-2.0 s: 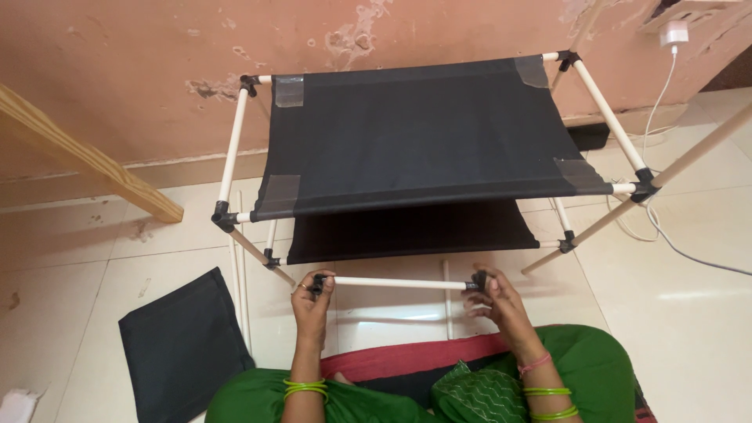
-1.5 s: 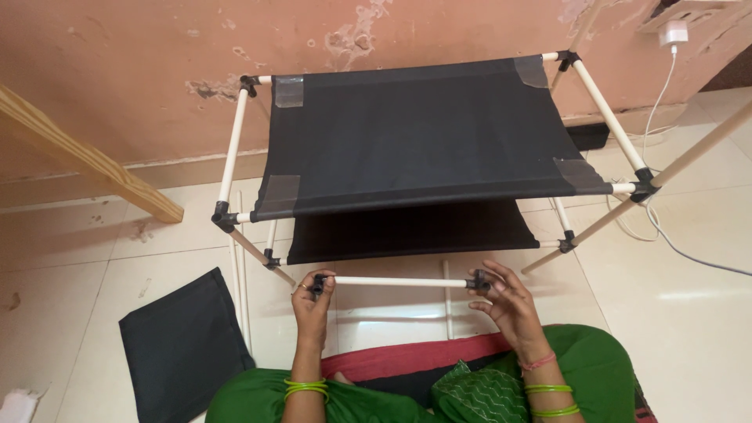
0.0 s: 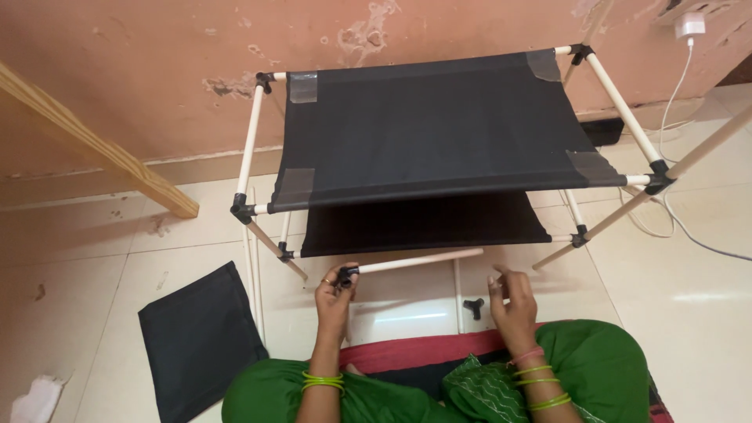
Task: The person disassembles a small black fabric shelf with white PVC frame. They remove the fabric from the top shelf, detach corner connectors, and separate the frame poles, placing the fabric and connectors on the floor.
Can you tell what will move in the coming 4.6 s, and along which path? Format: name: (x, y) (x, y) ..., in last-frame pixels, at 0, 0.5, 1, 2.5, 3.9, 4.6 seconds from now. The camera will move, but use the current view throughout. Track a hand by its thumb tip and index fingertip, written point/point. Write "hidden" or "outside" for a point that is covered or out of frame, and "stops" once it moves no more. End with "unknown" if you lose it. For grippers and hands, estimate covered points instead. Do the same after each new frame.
black three-way connector: (345, 276) (365, 283) (358, 283) (369, 290) (361, 291) (332, 289)
white PVC pipe: (418, 260) (431, 288) (451, 273) (414, 242) (392, 248) (353, 238)
thin white PVC pipe: (347, 329) (365, 328) (385, 326) (406, 311) (412, 333) (448, 295)
left hand: (358, 277)/(356, 267) (374, 287)/(374, 276) (364, 283)/(370, 275) (380, 283)/(382, 277) (370, 284)/(376, 279) (340, 279)/(345, 271)
right hand: (489, 281)/(494, 268) (475, 298)/(476, 288) (470, 295)/(447, 293) (415, 325)/(422, 328) (422, 331)/(404, 340) (453, 313)/(455, 299)

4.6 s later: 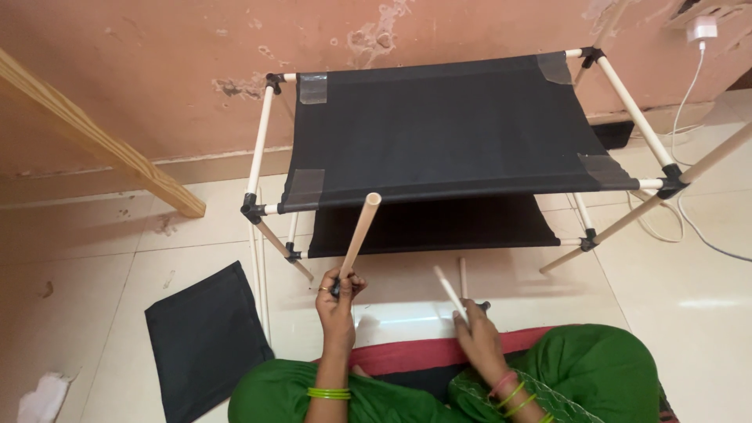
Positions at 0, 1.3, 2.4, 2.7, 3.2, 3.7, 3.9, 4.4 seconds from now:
black three-way connector: (337, 288) (355, 286) (355, 285) (348, 282) stops
white PVC pipe: (358, 237) (426, 249) (427, 327) (403, 318) (408, 318) (407, 334) (402, 329) (407, 322)
left hand: (346, 279)/(351, 271) (370, 282)/(370, 275) (365, 287)/(366, 271) (357, 278)/(359, 271) (364, 282)/(359, 285) stops
right hand: (457, 314)/(460, 301) (452, 309)/(455, 289) (457, 342)/(436, 339) (433, 345)/(416, 338) (442, 346)/(435, 325) (435, 357)/(418, 367) (434, 354)/(421, 365) (436, 347)/(430, 351)

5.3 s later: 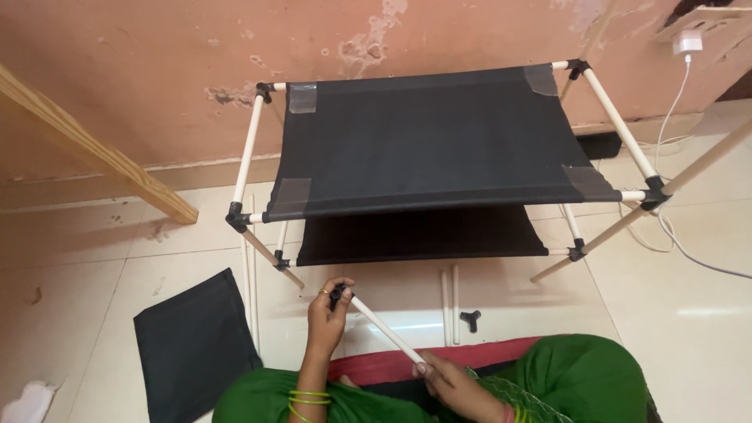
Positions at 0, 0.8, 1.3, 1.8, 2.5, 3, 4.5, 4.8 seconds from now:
black three-way connector: (337, 295) (342, 291) (360, 252) (365, 267) (381, 291) (388, 294) (419, 310) (420, 309)
white PVC pipe: (391, 335) (397, 315) (412, 290) (465, 281) (620, 298) (583, 289) (592, 296) (592, 296)
left hand: (351, 288)/(352, 284) (350, 283)/(343, 293) (373, 248)/(370, 247) (375, 264)/(370, 264) (389, 289)/(385, 285) (394, 294)/(391, 292) (412, 307)/(413, 304) (414, 310)/(412, 301)
right hand: (420, 365)/(417, 375) (433, 340)/(441, 334) (435, 322)/(436, 329) (492, 306)/(494, 298) (631, 331)/(641, 324) (583, 322)/(592, 308) (481, 315)/(482, 299) (470, 324)/(471, 308)

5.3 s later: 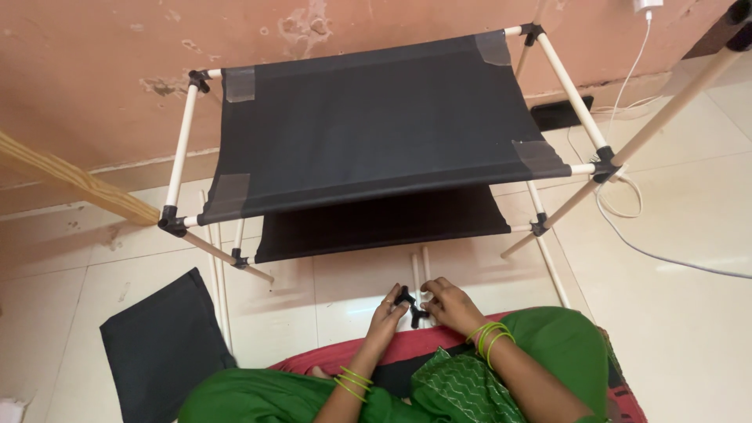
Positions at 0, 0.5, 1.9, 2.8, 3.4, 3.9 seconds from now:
white PVC pole: (673, 107) (673, 107) (685, 107) (687, 103) (699, 103) (680, 99)
left hand: (406, 304)/(399, 286) (402, 298)/(394, 279) (356, 212)/(364, 193) (359, 209)/(367, 190) (372, 208)/(378, 186) (361, 206)/(368, 184)
right hand: (423, 305)/(424, 291) (428, 295)/(426, 288) (623, 100)/(628, 129) (703, 107)/(648, 142) (707, 114)/(654, 133) (716, 102)/(646, 137)

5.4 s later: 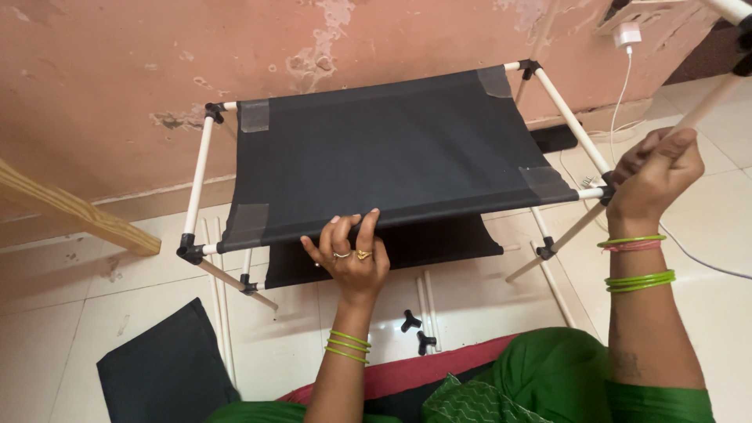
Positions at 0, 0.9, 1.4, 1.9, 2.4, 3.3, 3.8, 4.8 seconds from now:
white PVC pole: (685, 126) (678, 130) (668, 131) (671, 130) (668, 130) (676, 127) (698, 129) (652, 138)
right hand: (690, 136)/(646, 160) (675, 139)/(640, 152) (692, 132)/(640, 169) (650, 141)/(633, 154) (684, 135)/(634, 159) (664, 133)/(633, 147) (695, 140)/(646, 159) (587, 92)/(601, 74)

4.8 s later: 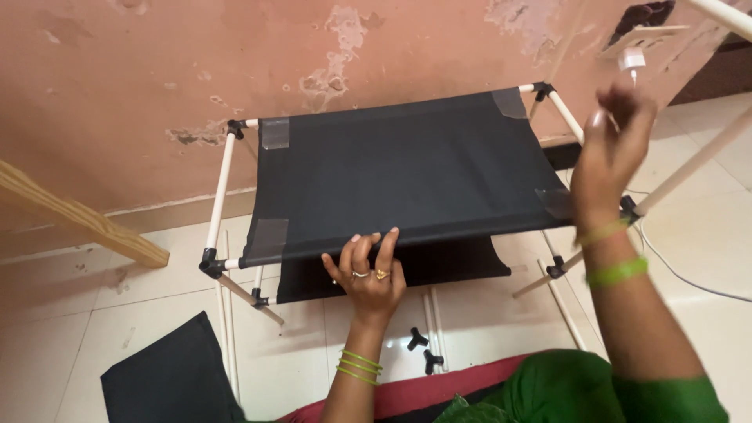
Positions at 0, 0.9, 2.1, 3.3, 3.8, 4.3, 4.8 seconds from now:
L-shaped white pipe frame with black connectors: (723, 15) outside outside outside outside (487, 360) (379, 358)
left hand: (387, 250)/(397, 231) (386, 252)/(398, 237) (381, 251)/(393, 240) (390, 254)/(402, 235) (385, 265)/(385, 232) (381, 342)/(351, 295) (306, 320)/(310, 319)
right hand: (597, 118)/(610, 102) (540, 50)/(561, 52) (552, 28)/(554, 53) (525, 11)/(531, 30) (408, 106)/(425, 121) (394, 360)/(408, 360) (682, 422)/outside

